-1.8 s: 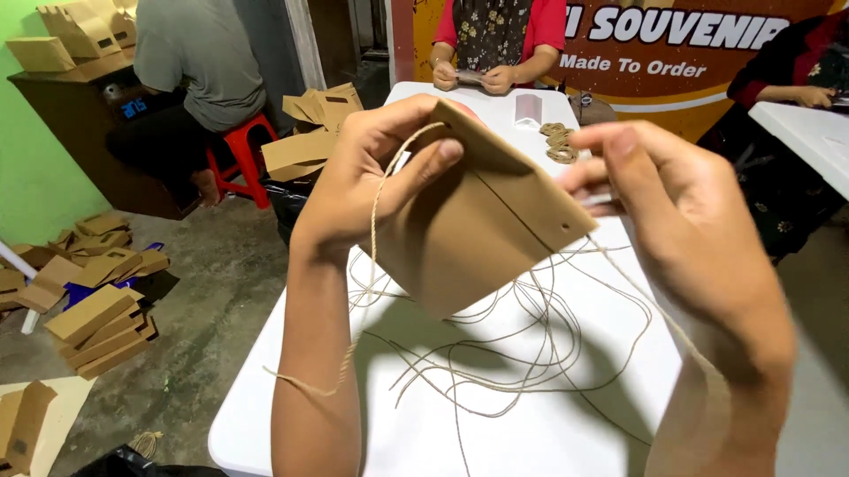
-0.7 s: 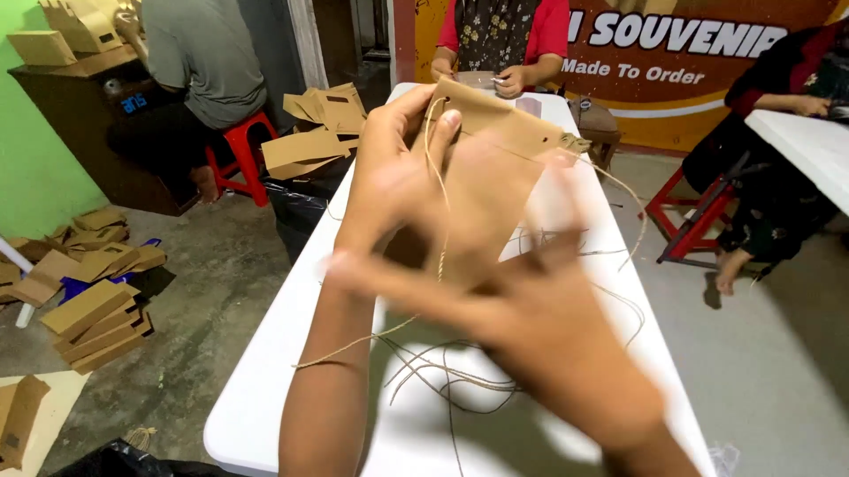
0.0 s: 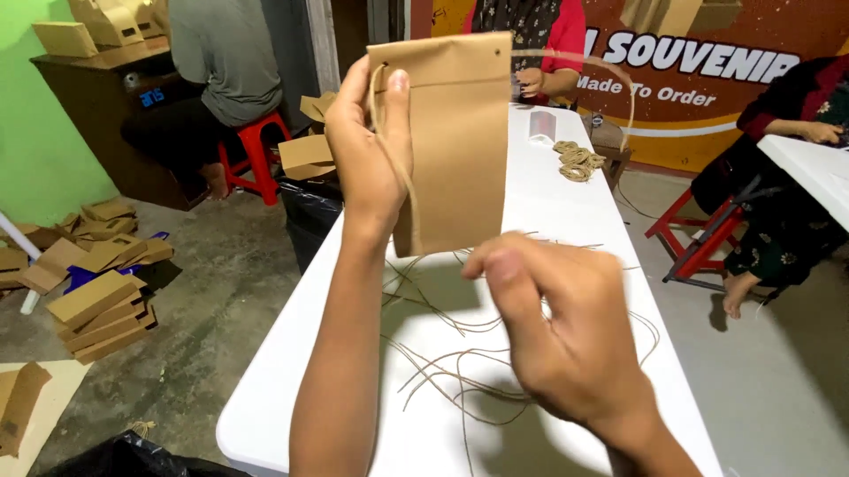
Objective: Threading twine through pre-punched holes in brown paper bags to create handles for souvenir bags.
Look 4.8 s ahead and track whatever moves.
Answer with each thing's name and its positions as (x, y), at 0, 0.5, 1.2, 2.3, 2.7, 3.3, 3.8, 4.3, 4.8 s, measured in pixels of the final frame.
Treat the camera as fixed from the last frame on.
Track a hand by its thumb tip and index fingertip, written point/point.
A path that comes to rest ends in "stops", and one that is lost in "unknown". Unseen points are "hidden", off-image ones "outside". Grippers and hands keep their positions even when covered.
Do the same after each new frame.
brown paper bag with window: (451, 143) (446, 94) (603, 164) (554, 248) (567, 232) (570, 228) (558, 239) (557, 232) (545, 251)
piece of twine: (409, 192) (419, 178) (594, 213) (555, 238) (593, 245) (628, 282) (597, 326) (594, 325) (566, 320)
left hand: (398, 69)/(410, 52) (386, 75)/(376, 47) (560, 185)/(567, 138) (505, 148)/(517, 154) (525, 158)/(526, 159) (530, 162)/(527, 161) (532, 164)/(535, 148) (535, 163)/(536, 146) (555, 185)/(554, 166)
right hand: (501, 257)/(467, 288) (449, 271)/(413, 296) (650, 119)/(676, 85) (630, 142)/(603, 131) (801, 132)/(803, 106) outside/(846, 101) (587, 174)/(574, 185) (585, 177)/(582, 191) (564, 180)/(570, 212)

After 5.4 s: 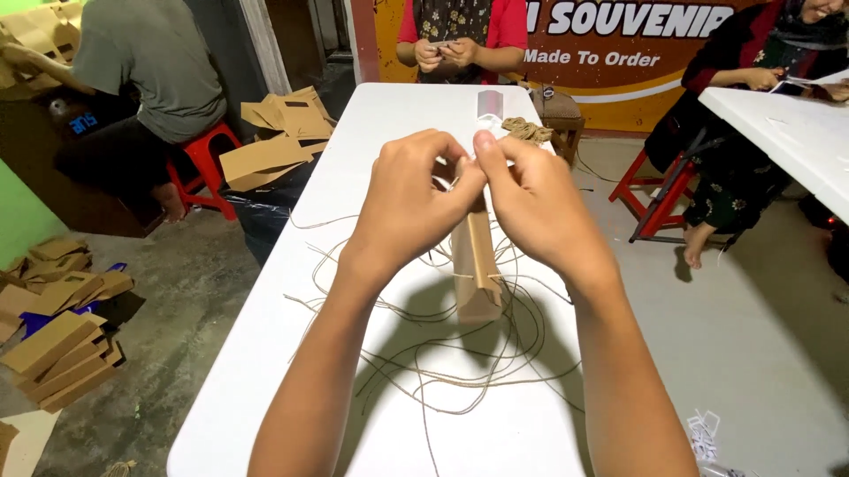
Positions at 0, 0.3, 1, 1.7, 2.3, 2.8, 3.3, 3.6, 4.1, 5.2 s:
brown paper bag with window: (475, 258) (455, 284) (437, 269) (447, 269) (484, 278) (472, 258) (460, 273) (452, 275) (450, 302) (484, 342)
piece of twine: (486, 276) (445, 282) (454, 266) (460, 260) (479, 265) (472, 254) (470, 220) (459, 225) (449, 276) (500, 132)
left hand: (470, 165)/(465, 178) (445, 160)/(441, 185) (432, 205)/(446, 184) (442, 190)/(455, 165) (372, 118)/(385, 105) (437, 163)/(417, 208) (348, 87)/(372, 97) (412, 107)/(398, 46) (423, 114)/(406, 83) (486, 154)/(479, 105)
right hand: (478, 137)/(467, 186) (429, 269)/(447, 204) (463, 240)/(449, 210) (473, 237)/(459, 206) (509, 232)/(496, 228) (506, 216)/(494, 201) (490, 223)/(474, 200) (479, 231)/(464, 215) (473, 155)/(457, 146) (501, 121)/(545, 69)

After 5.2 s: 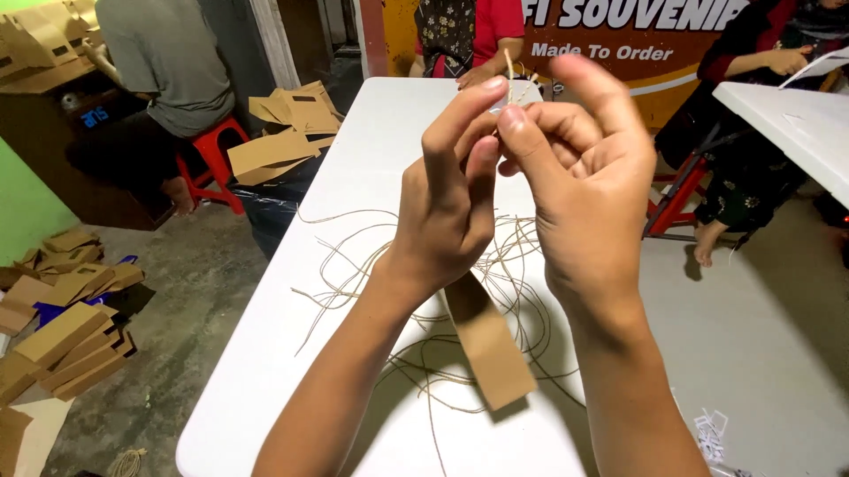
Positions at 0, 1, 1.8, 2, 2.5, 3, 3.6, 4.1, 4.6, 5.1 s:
brown paper bag with window: (488, 338) (442, 341) (432, 336) (434, 340) (496, 326) (530, 328) (511, 374) (531, 342) (514, 335) (544, 331)
piece of twine: (507, 126) (447, 215) (436, 233) (437, 241) (462, 123) (477, 169) (493, 164) (472, 176) (478, 147) (506, 150)
left hand: (492, 149)/(486, 98) (476, 132)/(486, 129) (475, 157)/(476, 157) (476, 154)/(479, 155) (423, 98)/(437, 88) (465, 141)/(470, 166) (491, 167)/(496, 170) (465, 149)/(473, 75) (487, 160)/(467, 46) (503, 169)/(489, 99)
right hand: (509, 114)/(555, 61) (480, 139)/(473, 138) (473, 166)/(466, 173) (468, 162)/(472, 189) (481, 139)/(462, 138) (475, 165)/(482, 185) (495, 180)/(504, 173) (481, 178)/(479, 171) (509, 154)/(494, 148) (517, 138)/(526, 153)

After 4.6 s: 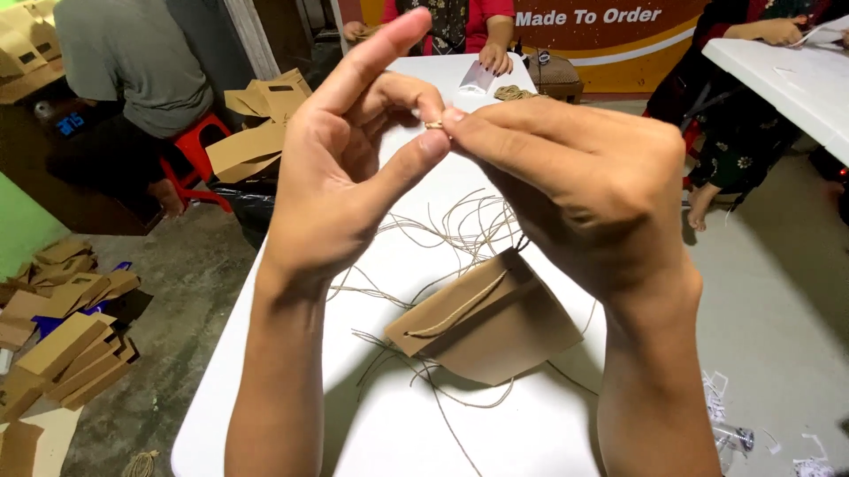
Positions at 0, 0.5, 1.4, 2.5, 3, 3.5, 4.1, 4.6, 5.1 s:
brown paper bag with window: (487, 322) (518, 315) (498, 320) (489, 310) (474, 325) (538, 316) (529, 342) (529, 307) (516, 291)
piece of twine: (435, 126) (465, 127) (441, 109) (453, 118) (444, 148) (468, 134) (483, 159) (478, 156) (487, 133)
left hand: (447, 138)/(417, 15) (466, 147)/(444, 72) (443, 137)/(420, 72) (441, 120)/(443, 71) (435, 143)/(441, 76) (464, 115)/(473, 55) (474, 148)/(492, 85) (461, 152)/(464, 104) (457, 140)/(416, 122)
right hand: (466, 131)/(449, 125) (475, 112)/(486, 128) (489, 108)/(454, 107) (467, 105)/(469, 109) (440, 125)/(463, 142) (476, 130)/(492, 138) (508, 154)/(496, 145) (484, 154)/(504, 159) (493, 125)/(508, 128)

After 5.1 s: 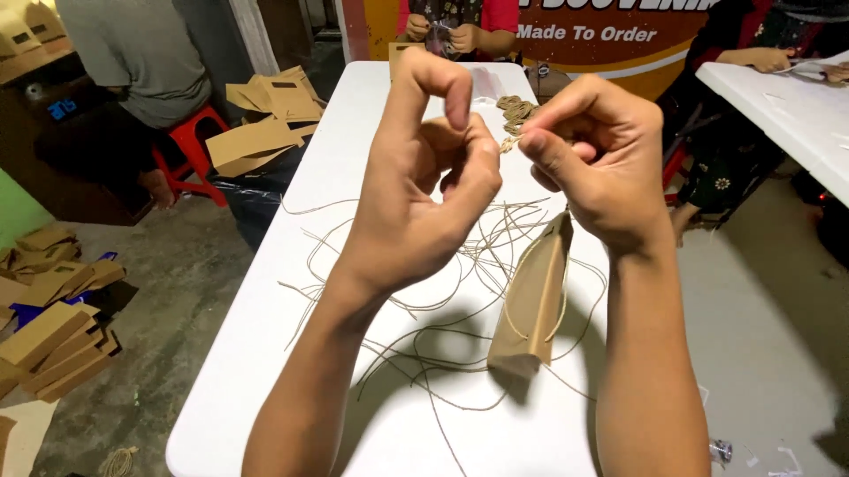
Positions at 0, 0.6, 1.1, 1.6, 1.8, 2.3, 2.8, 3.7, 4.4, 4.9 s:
brown paper bag with window: (533, 298) (557, 308) (541, 261) (571, 317) (517, 322) (565, 380) (502, 268) (459, 181) (467, 168) (460, 189)
piece of twine: (512, 142) (551, 149) (556, 157) (583, 249) (597, 192) (612, 217) (573, 134) (479, 69) (499, 65) (493, 80)
left hand: (494, 147)/(459, 128) (534, 157)/(506, 166) (548, 173)/(524, 209) (594, 224)/(601, 239) (600, 210)/(585, 267) (615, 247)/(614, 296) (517, 146)/(538, 200) (414, 77)/(406, 54) (426, 71)/(416, 22) (445, 79)/(439, 33)
right hand: (520, 134)/(533, 137) (570, 86)/(583, 66) (570, 71)/(603, 71) (608, 64)/(578, 96) (672, 42)/(690, 98) (670, 51)/(666, 55) (681, 47)/(675, 41) (566, 71)/(539, 70) (563, 54)/(571, 40) (523, 82)/(529, 75)

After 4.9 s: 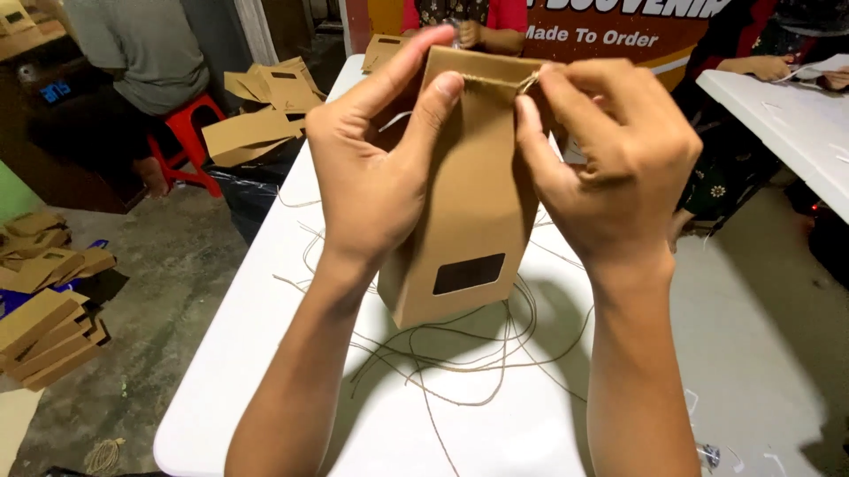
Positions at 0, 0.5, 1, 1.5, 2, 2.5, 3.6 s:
brown paper bag with window: (464, 192) (464, 204) (448, 219) (449, 199) (467, 171) (455, 178) (449, 89)
piece of twine: (501, 83) (505, 89) (494, 111) (477, 82) (502, 78) (489, 86) hidden
left hand: (454, 80)/(450, 33) (457, 85)/(453, 39) (443, 88)/(447, 62) (405, 69)/(400, 41) (432, 69)/(429, 31) (412, 69)/(439, 69) (238, 6)/(283, 61)
right hand: (531, 86)/(538, 79) (540, 98)/(542, 103) (497, 132)/(533, 139) (536, 92)/(538, 83) (558, 91)/(537, 63) (546, 100)/(568, 153) (566, 94)/(586, 38)

